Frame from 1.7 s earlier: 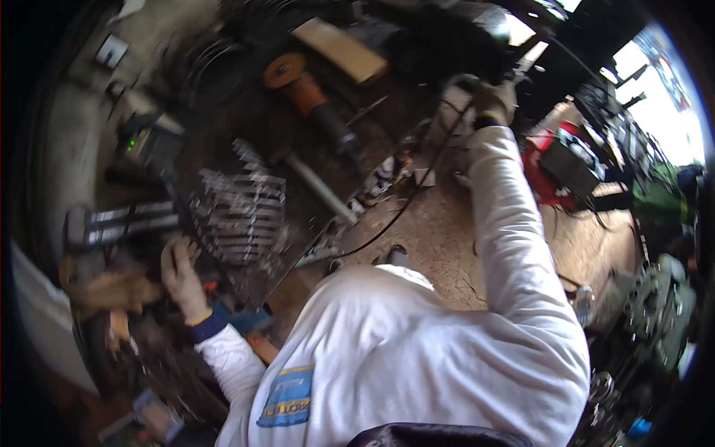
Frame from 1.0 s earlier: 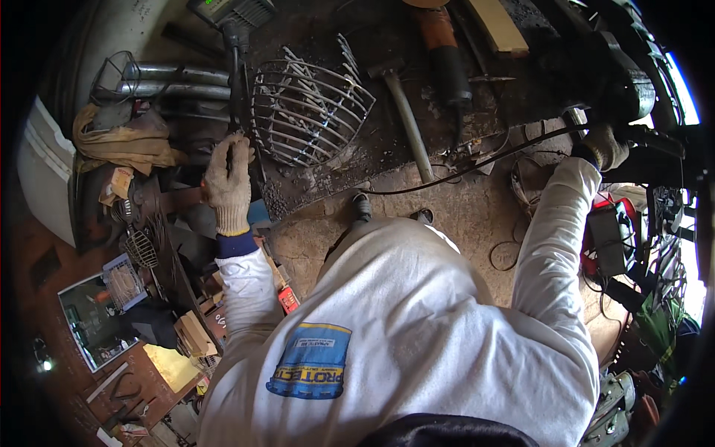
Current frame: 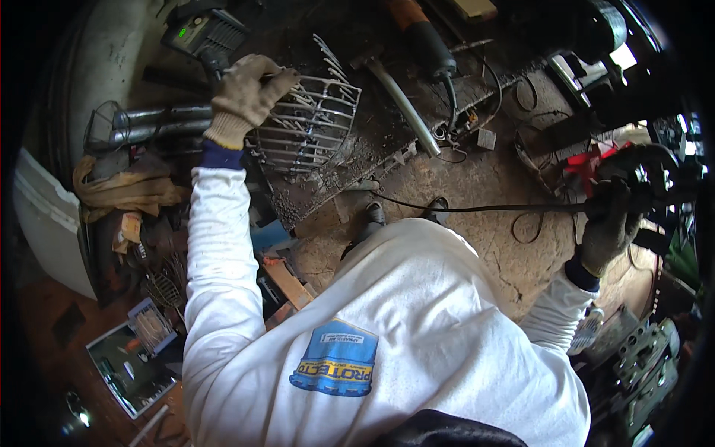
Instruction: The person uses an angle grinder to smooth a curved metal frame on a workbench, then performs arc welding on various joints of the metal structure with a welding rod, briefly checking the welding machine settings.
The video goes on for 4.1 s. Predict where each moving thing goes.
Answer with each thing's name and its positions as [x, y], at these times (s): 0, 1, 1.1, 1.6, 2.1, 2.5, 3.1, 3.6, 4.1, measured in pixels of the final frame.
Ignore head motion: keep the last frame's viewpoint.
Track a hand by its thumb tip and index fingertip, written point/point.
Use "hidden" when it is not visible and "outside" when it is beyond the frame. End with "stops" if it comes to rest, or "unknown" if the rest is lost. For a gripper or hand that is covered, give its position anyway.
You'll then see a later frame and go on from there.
welding electrode holder with rod: [639, 192] [479, 258] [475, 262] [472, 273] [441, 288] [445, 283] [440, 281] [434, 282] [433, 282]
curved metal wire frame: [306, 123] [297, 144] [297, 146] [304, 153] stops
left hand: [288, 76]/[273, 73] [297, 84]/[281, 93] [297, 86]/[280, 95] [285, 89]/[274, 75] [296, 98]/[280, 87] [283, 98]/[270, 87] stops
right hand: [625, 192]/[622, 180] [453, 270]/[476, 245] [456, 270]/[477, 242] [461, 261]/[461, 241] [429, 274]/[435, 268] [433, 273]/[438, 264] [426, 275]/[430, 264] [417, 276]/[425, 266] [424, 270]/[425, 263]

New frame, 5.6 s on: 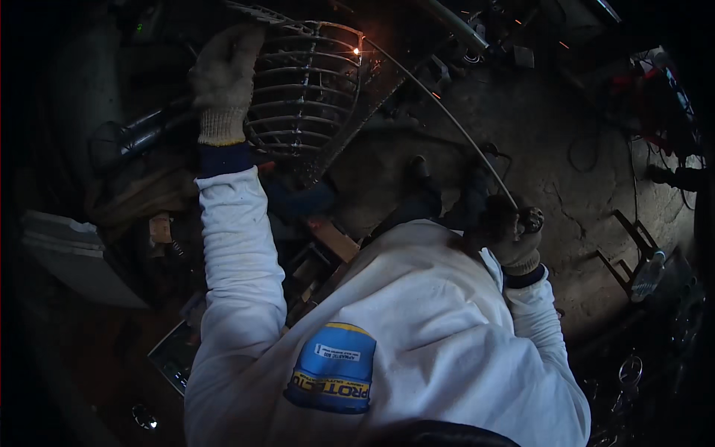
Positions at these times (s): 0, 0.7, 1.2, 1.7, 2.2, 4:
right hand: [494, 213]/[492, 197] [481, 221]/[488, 204] [488, 214]/[491, 208] [486, 212]/[489, 203] [487, 218]/[492, 199] [475, 225]/[488, 203]

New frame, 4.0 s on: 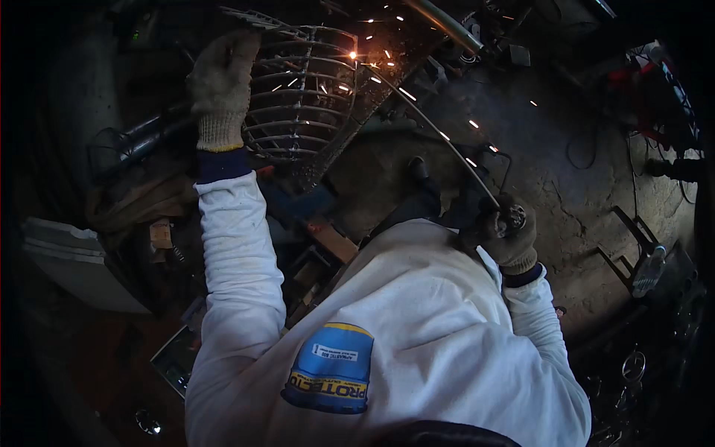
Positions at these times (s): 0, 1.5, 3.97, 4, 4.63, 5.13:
welding electrode holder with rod: [497, 222] [505, 217] stops
left hand: [256, 37]/[243, 31] [248, 52]/[250, 36] [254, 37]/[245, 36] [255, 36]/[245, 36] [256, 39]/[245, 37] [258, 50]/[246, 38]
right hand: [473, 224]/[486, 202] [483, 215]/[489, 208] [508, 205]/[492, 200] [512, 202]/[491, 201] [489, 210]/[489, 201] [480, 219]/[493, 196]

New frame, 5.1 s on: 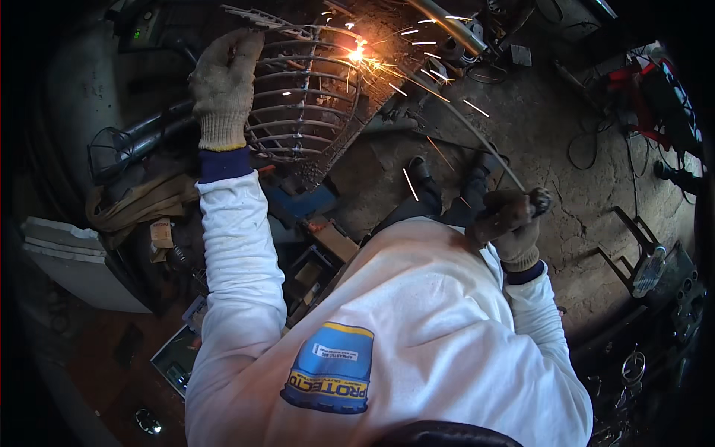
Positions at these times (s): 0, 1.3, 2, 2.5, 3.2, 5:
right hand: [482, 218]/[495, 196] [508, 202]/[500, 189] [497, 204]/[493, 203] [487, 209]/[489, 201] [490, 205]/[496, 198] [496, 193]/[497, 192]

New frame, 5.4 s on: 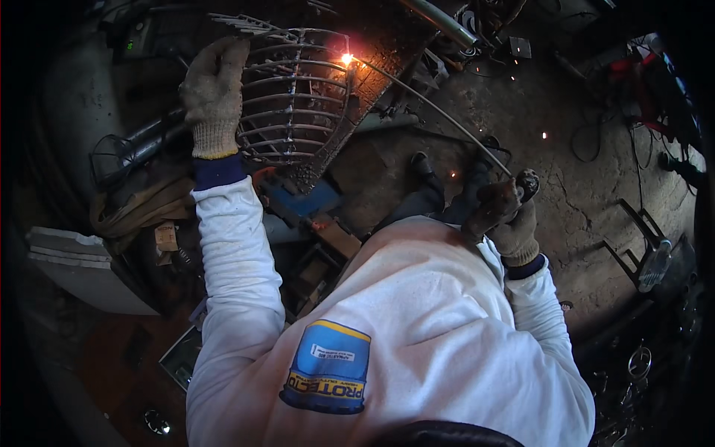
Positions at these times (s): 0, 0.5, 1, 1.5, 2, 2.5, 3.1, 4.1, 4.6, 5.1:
welding electrode holder with rod: [500, 202] [499, 201] [515, 186] [517, 188] [515, 193] [500, 204] [519, 185] [535, 176] [531, 187] [545, 188]
right hand: [496, 195]/[488, 194] [477, 214]/[491, 186] [488, 198]/[487, 191] [491, 201]/[492, 187] [493, 199]/[492, 185] [481, 209]/[485, 192] [493, 202]/[494, 188] [526, 189]/[513, 179] [507, 207]/[510, 187] [528, 204]/[526, 190]

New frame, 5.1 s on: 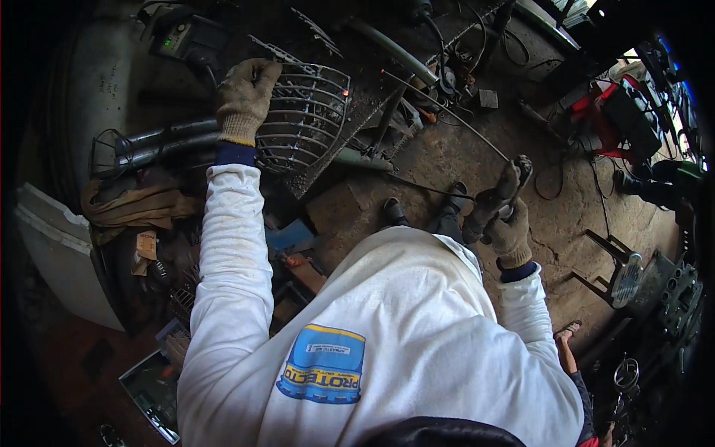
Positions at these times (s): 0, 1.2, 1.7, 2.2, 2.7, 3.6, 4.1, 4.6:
welding electrode holder with rod: [498, 198] [500, 129] [514, 55] [504, 57] [479, 54] [450, 30] [449, 31] [444, 32]
left hand: [278, 65]/[264, 66] [285, 62]/[271, 63] [284, 63]/[272, 65] [260, 57]/[256, 58] [195, 22]/[208, 17] [200, 17]/[204, 15] [200, 21]/[204, 16] [192, 22]/[200, 15]
right hand: [485, 212]/[483, 202] [500, 162]/[500, 116] [501, 130]/[508, 87] [510, 93]/[493, 68] [484, 91]/[480, 66] [451, 62]/[456, 49] [451, 65]/[451, 49] [450, 66]/[448, 49]

